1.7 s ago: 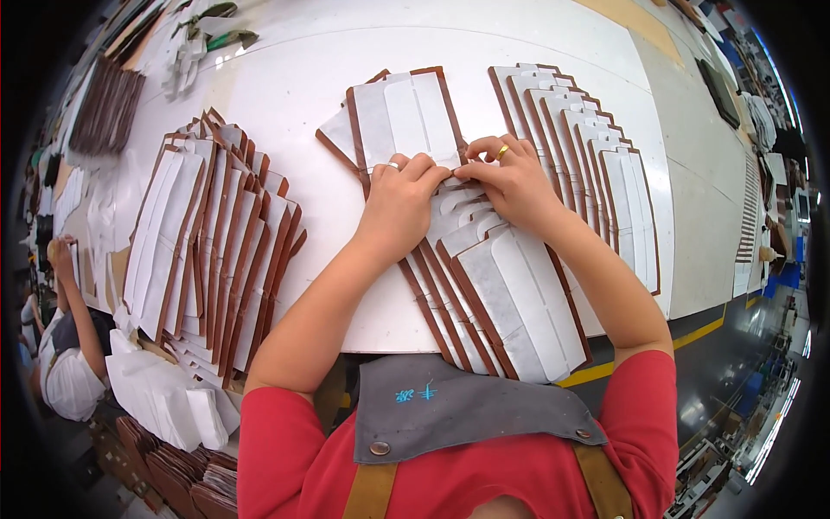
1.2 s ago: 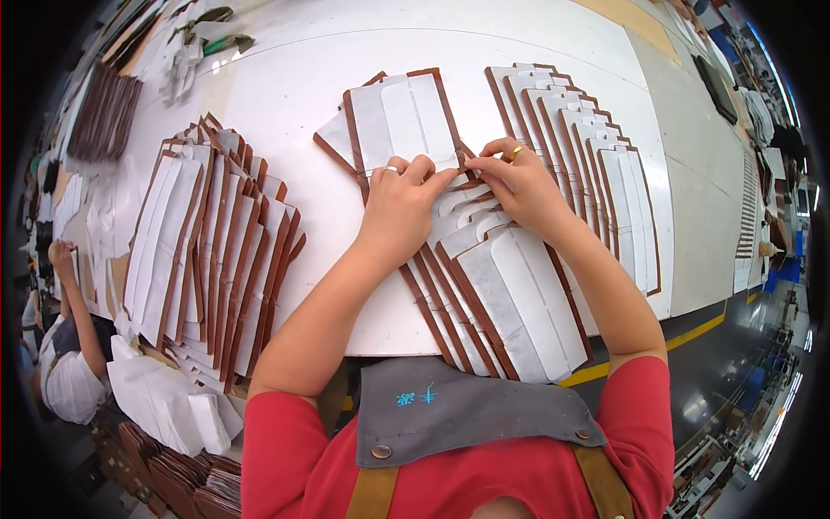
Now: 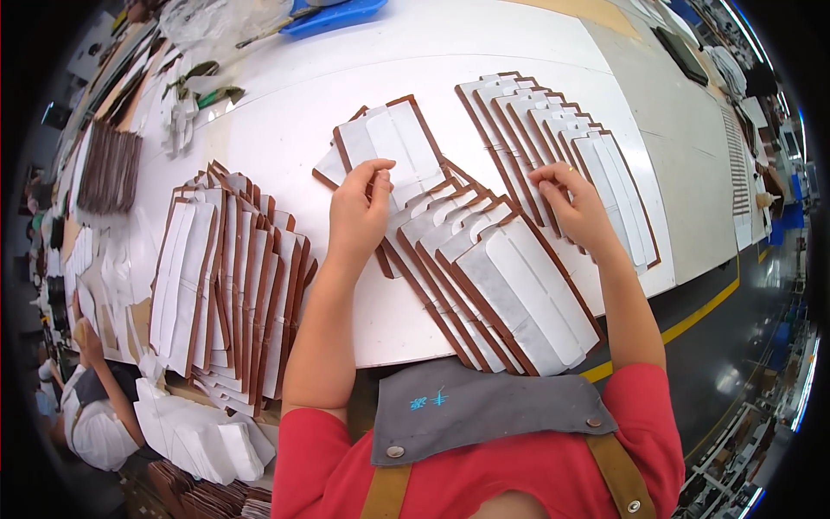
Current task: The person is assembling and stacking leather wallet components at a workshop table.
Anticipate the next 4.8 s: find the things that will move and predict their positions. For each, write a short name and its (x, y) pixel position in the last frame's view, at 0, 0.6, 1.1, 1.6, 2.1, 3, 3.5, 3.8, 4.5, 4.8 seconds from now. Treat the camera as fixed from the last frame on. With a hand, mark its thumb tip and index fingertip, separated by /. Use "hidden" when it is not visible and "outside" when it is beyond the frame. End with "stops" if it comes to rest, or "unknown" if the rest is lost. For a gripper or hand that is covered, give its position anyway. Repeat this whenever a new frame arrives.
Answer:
fanned stack of brown leather panels with white lining: (467, 259) (467, 259) (465, 253) (460, 243) (456, 236) (455, 236) (452, 233) (453, 233) (452, 229) (447, 234)
left hand: (385, 174)/(390, 168) (408, 194)/(409, 184) (369, 129)/(367, 112) (385, 125)/(390, 117) (380, 121)/(389, 117) (379, 127)/(398, 121) (373, 132)/(406, 115) (375, 134)/(405, 117) (374, 118)/(385, 107) (342, 120)/(335, 113)
right hand: (543, 186)/(532, 180) (509, 264)/(502, 251) (408, 111)/(404, 97) (412, 114)/(401, 108) (412, 116)/(402, 115) (420, 116)/(409, 115) (430, 117)/(414, 106) (428, 118)/(416, 110) (420, 88)/(410, 91) (400, 124)/(398, 129)

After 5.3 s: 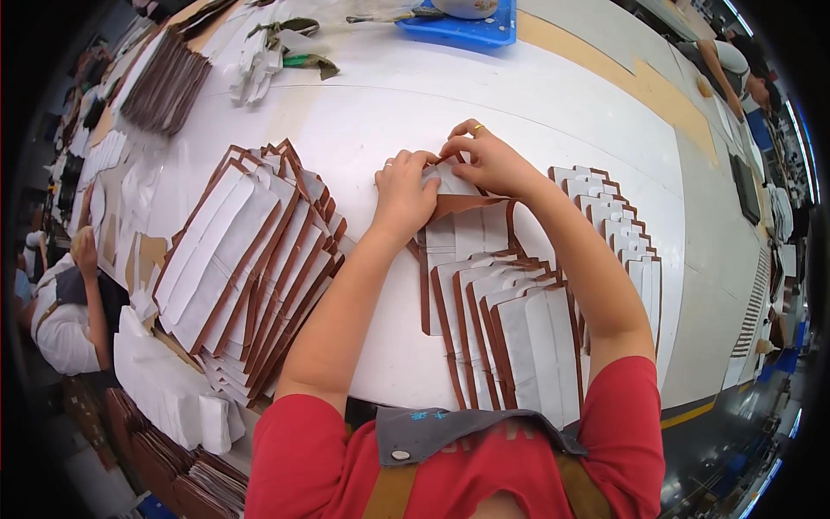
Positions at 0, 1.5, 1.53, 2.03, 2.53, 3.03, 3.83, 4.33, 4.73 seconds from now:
fanned stack of brown leather panels with white lining: (495, 311) (499, 304) (499, 304) (496, 304) (493, 311) (501, 303) (486, 283) (486, 314) (521, 256)
left hand: (435, 182)/(432, 163) (434, 189)/(449, 166) (433, 189)/(448, 166) (430, 177)/(438, 157) (401, 149)/(429, 171) (452, 178)/(446, 153) (418, 184)/(418, 179) (428, 190)/(468, 235) (488, 353)/(504, 292)
right hand: (456, 170)/(444, 157) (465, 172)/(462, 159) (465, 171)/(462, 158) (490, 158)/(482, 152) (536, 326)/(535, 308) (521, 271)/(510, 222) (479, 216)/(463, 191) (471, 264)/(460, 246) (532, 336)/(477, 329)

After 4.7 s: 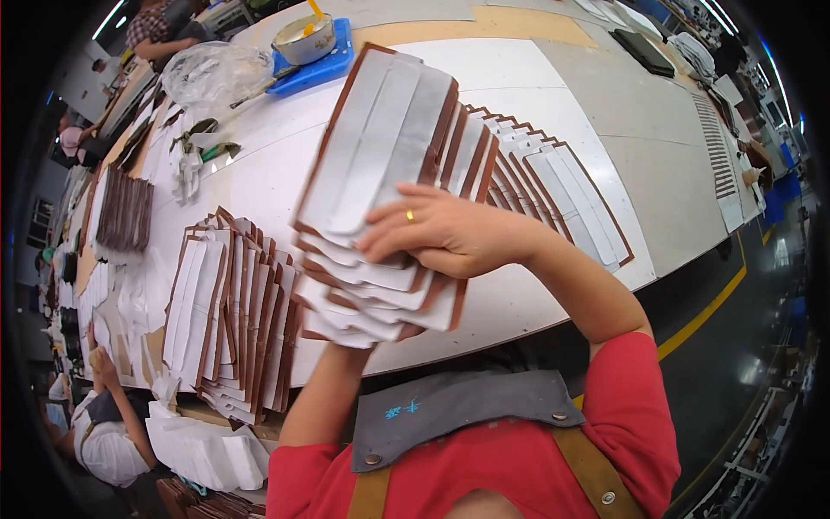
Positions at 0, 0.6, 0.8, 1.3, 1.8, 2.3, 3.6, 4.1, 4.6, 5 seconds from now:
fanned stack of brown leather panels with white lining: (389, 195) (440, 268) (444, 266) (441, 266) (441, 266) (442, 267) (441, 279) (445, 276) (436, 278) (435, 278)
left hand: (423, 293)/(397, 231) (365, 201)/(355, 182) (375, 192)/(373, 181) (376, 202)/(380, 194) (380, 205)/(372, 197) (382, 211)/(374, 201) (385, 234)/(382, 208) (384, 210)/(386, 201) (378, 219)/(386, 208) (381, 218)/(379, 205)
right hand: (435, 252)/(377, 264) (507, 282)/(480, 295) (434, 197)/(421, 189) (404, 193)/(391, 187) (396, 196)/(384, 192) (400, 200)/(385, 194) (415, 205)/(409, 198) (412, 211)/(401, 192) (411, 216)/(399, 203) (407, 208)/(395, 201)

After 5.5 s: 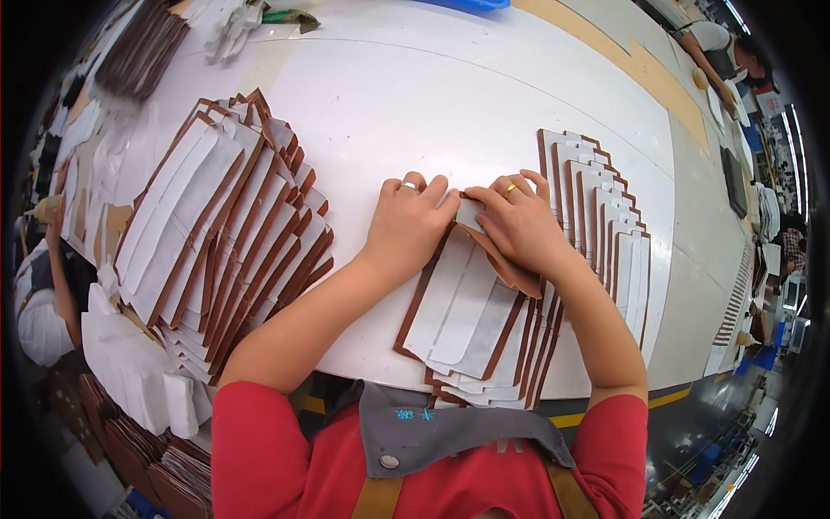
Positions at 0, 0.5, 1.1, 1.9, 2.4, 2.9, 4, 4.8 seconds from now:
fanned stack of brown leather panels with white lining: (473, 301) (479, 298) (473, 314) (472, 314) (470, 315) (471, 314) (470, 319) (476, 316)
left hand: (440, 214)/(449, 197) (445, 210)/(449, 191) (468, 217)/(475, 192) (465, 217)/(472, 209) (461, 221)/(464, 207) (454, 224)/(458, 208) (467, 209)/(473, 194) (480, 207)/(486, 200)
right hand: (485, 214)/(471, 196) (491, 202)/(491, 192) (494, 241)/(497, 223) (486, 233)/(488, 211) (486, 229)/(480, 212) (490, 226)/(480, 211) (516, 287)/(520, 283) (508, 240)/(510, 213)

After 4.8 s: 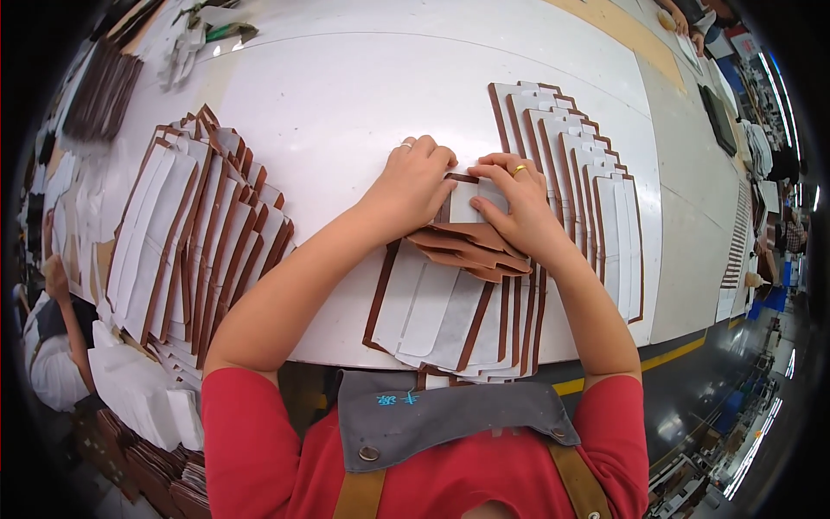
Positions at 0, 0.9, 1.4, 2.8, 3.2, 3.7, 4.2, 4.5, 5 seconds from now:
left hand: (442, 173)/(448, 165) (447, 198)/(450, 184) (441, 202)/(444, 186) (447, 209)/(453, 192) (459, 197)/(458, 181) (456, 202)/(461, 196) (453, 207)/(454, 198) (450, 213)/(455, 201) (432, 221)/(448, 206)
right hand: (477, 202)/(474, 175) (476, 205)/(470, 191) (473, 202)/(464, 187) (496, 229)/(492, 215) (486, 221)/(488, 182) (484, 221)/(485, 197) (482, 219)/(472, 201) stops

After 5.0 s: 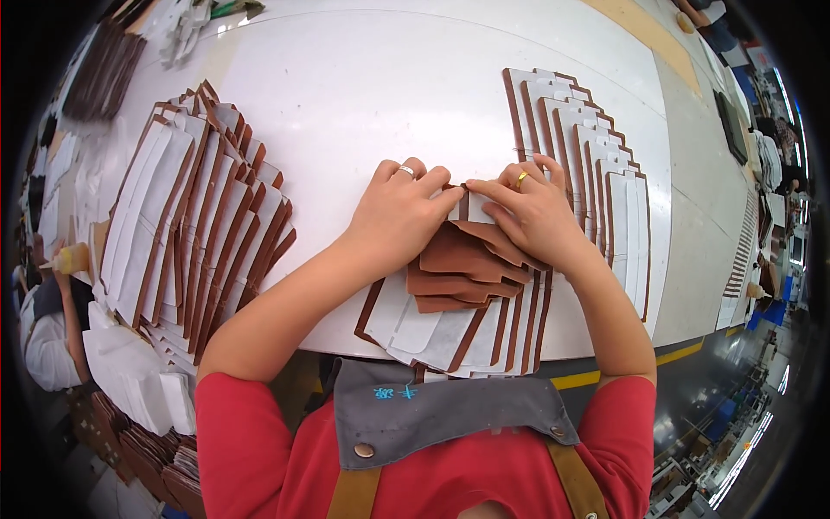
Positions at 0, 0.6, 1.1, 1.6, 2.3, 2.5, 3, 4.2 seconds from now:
fanned stack of brown leather panels with white lining: (456, 285) (456, 287) (455, 287) (452, 290) (451, 292) (451, 292) (450, 293) (477, 303)
left hand: (439, 207)/(455, 192) (442, 192)/(450, 175) (448, 196)/(454, 190) (448, 210)/(455, 201) (438, 213)/(439, 203) (429, 216)/(438, 203) (417, 217)/(434, 203) (417, 222)/(419, 192)
right hand: (492, 205)/(478, 187) (503, 188)/(504, 185) (493, 222)/(487, 199) (489, 218)/(475, 204) (485, 217)/(467, 198) (482, 217)/(466, 197) (476, 219)/(456, 199) (567, 263)/(552, 231)

